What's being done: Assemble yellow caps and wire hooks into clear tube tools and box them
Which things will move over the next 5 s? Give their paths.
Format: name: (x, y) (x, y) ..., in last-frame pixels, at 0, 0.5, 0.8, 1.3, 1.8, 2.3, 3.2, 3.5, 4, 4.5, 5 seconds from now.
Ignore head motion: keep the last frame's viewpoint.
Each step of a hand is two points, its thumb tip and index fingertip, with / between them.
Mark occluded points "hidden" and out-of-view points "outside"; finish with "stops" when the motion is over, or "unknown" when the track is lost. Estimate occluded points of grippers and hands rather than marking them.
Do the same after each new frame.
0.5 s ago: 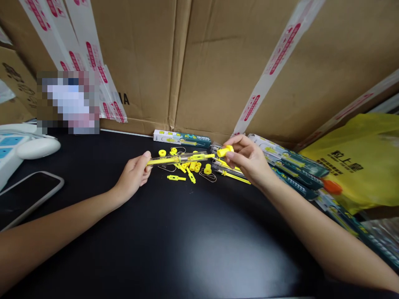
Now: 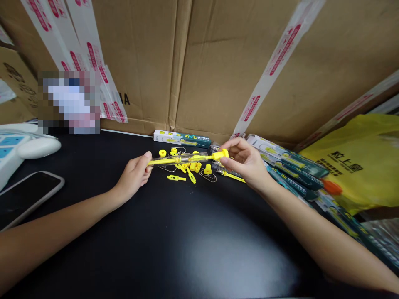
clear tube tool with yellow plunger: (181, 159) (182, 160) (181, 160) (181, 163) stops
yellow flanged cap: (221, 154) (218, 155) (219, 155) (216, 159) (215, 162) (214, 170) (210, 165) (210, 165) (210, 164) stops
left hand: (151, 153)/(146, 170) (152, 153)/(147, 170) (152, 153)/(147, 170) (154, 154)/(147, 172) (154, 154)/(148, 172) (156, 157)/(149, 174) (155, 156)/(151, 173) (160, 159)/(157, 175) (163, 162)/(162, 177) (169, 172)/(168, 172) (168, 170)/(168, 172)
right hand: (219, 160)/(223, 151) (216, 163)/(221, 153) (217, 161)/(221, 152) (215, 164)/(218, 155) (216, 158)/(220, 166) (215, 158)/(216, 180) (213, 161)/(215, 172) (213, 160)/(215, 173) (214, 159)/(216, 171) (213, 160)/(216, 172) (217, 158)/(212, 164)

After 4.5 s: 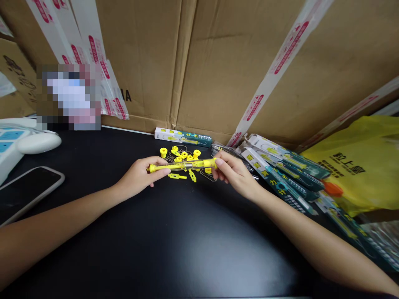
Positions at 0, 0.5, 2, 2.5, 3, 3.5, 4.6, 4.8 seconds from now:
yellow flanged cap: (211, 163) (211, 161) (204, 168) (205, 166) (203, 161) (205, 163) stops
small yellow end cap: hidden hidden hidden hidden (197, 167) (198, 170) (220, 156) (217, 164)
right hand: (215, 159)/(217, 171) (218, 157)/(213, 162) (205, 175)/(209, 167) (205, 175)/(209, 163) (208, 170)/(207, 167) (199, 172)/(201, 170) (219, 161)/(223, 158) (216, 167)/(219, 163)

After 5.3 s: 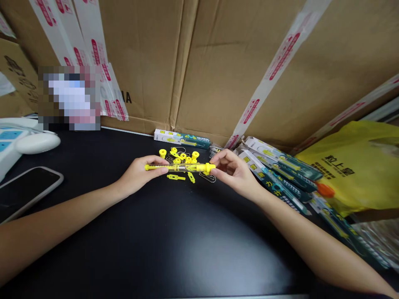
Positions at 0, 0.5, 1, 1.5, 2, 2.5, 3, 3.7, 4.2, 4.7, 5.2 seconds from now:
left hand: (169, 169)/(167, 165) (169, 169)/(168, 166) (169, 170)/(168, 166) (169, 169)/(168, 166) (170, 170)/(169, 167) (168, 167)/(164, 155) (167, 165)/(163, 158) (166, 163)/(160, 165) stops
right hand: (210, 171)/(213, 165) (210, 170)/(213, 166) (211, 168)/(214, 178) (216, 162)/(215, 177) (209, 171)/(206, 166) (204, 174)/(205, 168) (203, 176)/(205, 170) (213, 168)/(213, 160) (215, 165)/(214, 165) (216, 166)/(214, 161) (213, 168)/(212, 160)

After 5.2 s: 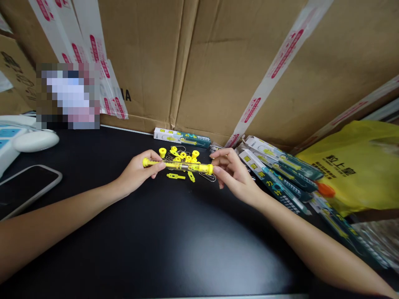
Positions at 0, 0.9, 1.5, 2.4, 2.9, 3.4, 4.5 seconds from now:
right hand: (214, 167)/(212, 159) (215, 165)/(211, 158) (207, 174)/(209, 166) (206, 174)/(207, 165) (204, 175)/(206, 166) (207, 173)/(210, 165) (208, 172)/(211, 166)

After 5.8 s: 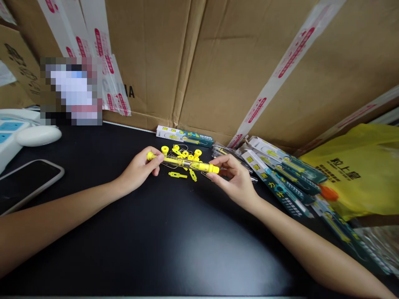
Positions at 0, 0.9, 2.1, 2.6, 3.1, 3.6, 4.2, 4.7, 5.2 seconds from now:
clear tube tool with yellow plunger: (182, 163) (182, 162) (186, 177) (187, 163) (188, 169) (188, 169) (187, 167) (183, 166) (183, 165)
yellow flanged cap: (208, 168) (207, 167) (210, 188) (212, 161) (212, 165) (213, 164) (213, 164) (208, 167) (208, 168)
small yellow end cap: (216, 169) (216, 169) (219, 193) (221, 160) (222, 163) (223, 162) (222, 163) (218, 167) (219, 169)
left hand: (165, 155)/(162, 159) (165, 155)/(163, 159) (171, 165)/(168, 166) (171, 163)/(165, 165) (175, 175)/(173, 172) (176, 177)/(173, 174) (173, 172)/(171, 169) (169, 163)/(164, 153) (169, 161)/(164, 160)
right hand: (208, 174)/(212, 166) (207, 174)/(211, 166) (207, 173)/(210, 175) (213, 166)/(214, 158) (218, 161)/(216, 161) (220, 162)/(217, 160) (219, 164)/(218, 161) (213, 169)/(215, 165) (213, 170)/(214, 166)

